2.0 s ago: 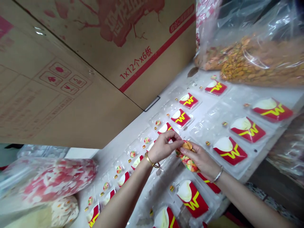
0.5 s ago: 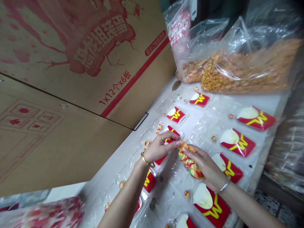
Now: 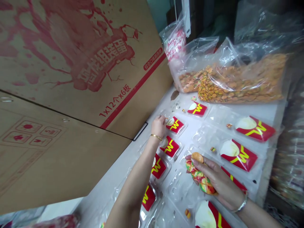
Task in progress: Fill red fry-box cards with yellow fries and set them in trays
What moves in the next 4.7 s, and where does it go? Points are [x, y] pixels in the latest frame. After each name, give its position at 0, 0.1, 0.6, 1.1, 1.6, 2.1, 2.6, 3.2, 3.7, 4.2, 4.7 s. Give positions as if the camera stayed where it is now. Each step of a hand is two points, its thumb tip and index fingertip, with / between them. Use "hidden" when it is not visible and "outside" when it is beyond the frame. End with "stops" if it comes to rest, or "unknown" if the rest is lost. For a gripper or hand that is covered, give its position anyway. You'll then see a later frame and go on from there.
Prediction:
handful of pizza-shaped candies: [199, 174] [199, 173] [201, 167] [223, 166] [230, 162] [262, 164] [284, 175] [280, 202] [279, 208] outside outside
pizza-shaped candy: [172, 136] [171, 132] [167, 117] stops
pizza-shaped candy: hidden hidden [198, 150] hidden hidden hidden [184, 106] stops
pizza-shaped candy: hidden hidden hidden hidden hidden [208, 99] [231, 115] [233, 118] stops
left hand: [165, 120]/[167, 121] [164, 121]/[167, 122] [198, 146]/[198, 145] [182, 102]/[184, 104] [192, 95]/[193, 97] [211, 95]/[210, 95] [242, 115]/[241, 112] [223, 137]/[220, 138] [249, 162]/[241, 160] [209, 170]/[207, 171] [243, 224]/[236, 205]
right hand: [194, 161]/[187, 157] [194, 160]/[187, 157] [195, 152]/[190, 153] [216, 153]/[208, 148] [227, 147]/[216, 147] [262, 152]/[245, 147] [285, 160]/[264, 149] [277, 182]/[258, 171] [281, 188]/[262, 171] [255, 227]/[242, 216] outside/[233, 196]

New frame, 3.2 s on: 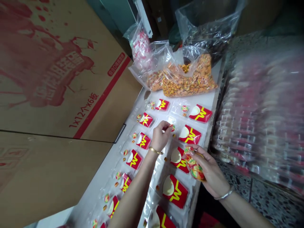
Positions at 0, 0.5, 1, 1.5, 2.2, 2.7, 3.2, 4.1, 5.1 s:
handful of pizza-shaped candies: [194, 163] [193, 167] [190, 197] [187, 202] outside outside outside outside outside
pizza-shaped candy: [172, 128] [177, 131] [177, 131] [177, 131] [177, 131] [177, 131] [177, 131] [177, 131] hidden
pizza-shaped candy: hidden hidden hidden hidden hidden hidden [150, 213] [154, 218] [154, 218]
left hand: [173, 127]/[172, 128] [182, 142]/[181, 142] [164, 154]/[165, 155] [176, 183]/[176, 173] [158, 180]/[157, 178] outside [146, 219]/[145, 219] outside outside
right hand: [192, 151]/[189, 147] [192, 154]/[191, 147] [182, 183]/[180, 179] [180, 185]/[178, 168] [176, 218]/[173, 206] outside outside outside outside

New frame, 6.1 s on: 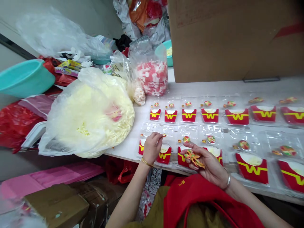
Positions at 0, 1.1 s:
handful of pizza-shaped candies: [194, 158] [178, 161]
pizza-shaped candy: [164, 135] [159, 139]
left hand: [163, 138]/[166, 137] [167, 147]/[165, 147]
right hand: [192, 149]/[186, 144] [171, 150]/[168, 148]

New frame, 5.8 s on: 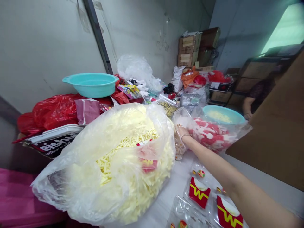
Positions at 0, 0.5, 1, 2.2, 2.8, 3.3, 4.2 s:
handful of fried-egg candies: hidden hidden [220, 199] outside outside outside outside
fried-egg candy: hidden hidden hidden [205, 165] [202, 158] stops
fried-egg candy: hidden hidden hidden hidden hidden outside [227, 172]

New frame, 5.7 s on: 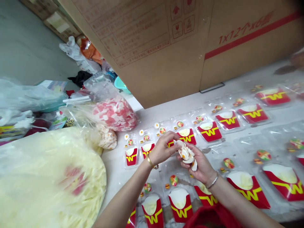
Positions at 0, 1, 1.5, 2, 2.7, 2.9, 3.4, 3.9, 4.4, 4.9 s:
handful of fried-egg candies: [187, 155] [209, 156] [225, 155] [246, 155] [276, 159] [293, 173] [279, 153] [278, 147] [283, 138] [301, 135]
fried-egg candy: [178, 144] [172, 115] stops
fried-egg candy: hidden hidden [188, 127] [190, 111] [192, 110] [192, 110] [192, 110] [192, 110] [192, 110] hidden
fried-egg candy: hidden hidden hidden hidden hidden outside [266, 126] [217, 97] [244, 89] hidden
fried-egg candy: hidden hidden hidden hidden hidden hidden hidden hidden [269, 120] [231, 91]
left hand: [180, 144]/[180, 141] [205, 144]/[201, 143] [200, 124]/[203, 124] [195, 116]/[195, 117] [249, 133]/[242, 129] [295, 159]/[273, 148] [252, 125]/[241, 124] [212, 101]/[214, 103] [273, 121]/[263, 121] [232, 90]/[230, 89]
right hand: [185, 144]/[181, 143] [208, 141]/[199, 134] [226, 139]/[213, 143] [244, 142]/[230, 137] [277, 149]/[261, 149] [288, 155]/[272, 155] [279, 139]/[265, 145] [275, 133]/[263, 137] [281, 122]/[268, 127] [298, 121]/[281, 121]

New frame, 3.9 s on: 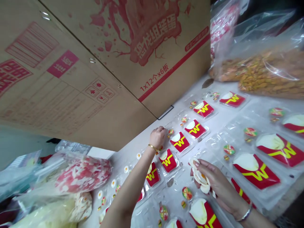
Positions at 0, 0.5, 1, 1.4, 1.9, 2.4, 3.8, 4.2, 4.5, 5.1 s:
handful of fried-egg candies: [201, 177] [200, 168] [213, 159] [215, 148] [219, 143] [224, 139] [249, 132] [249, 133] [251, 133] [268, 138]
fried-egg candy: hidden [191, 150] [177, 117] [178, 114] hidden hidden hidden hidden hidden [189, 112]
fried-egg candy: hidden hidden hidden hidden [191, 105] [184, 100] hidden hidden hidden [199, 102]
fried-egg candy: hidden hidden hidden hidden hidden hidden [209, 86] [212, 86] [213, 86] [229, 77]
left hand: [164, 132]/[167, 132] [192, 152]/[190, 150] [177, 116]/[175, 116] [185, 115]/[183, 114] [194, 104]/[191, 106] [185, 99]/[183, 99] [204, 89]/[205, 90] [204, 93]/[208, 95] [204, 92]/[208, 94] [255, 124]/[252, 125]
right hand: [196, 163]/[193, 168] [195, 152]/[191, 158] [206, 147]/[202, 145] [213, 137]/[206, 135] [213, 133]/[206, 130] [219, 128]/[213, 126] [243, 120]/[238, 124] [244, 121]/[238, 125] [246, 120]/[242, 123] [267, 125]/[263, 123]

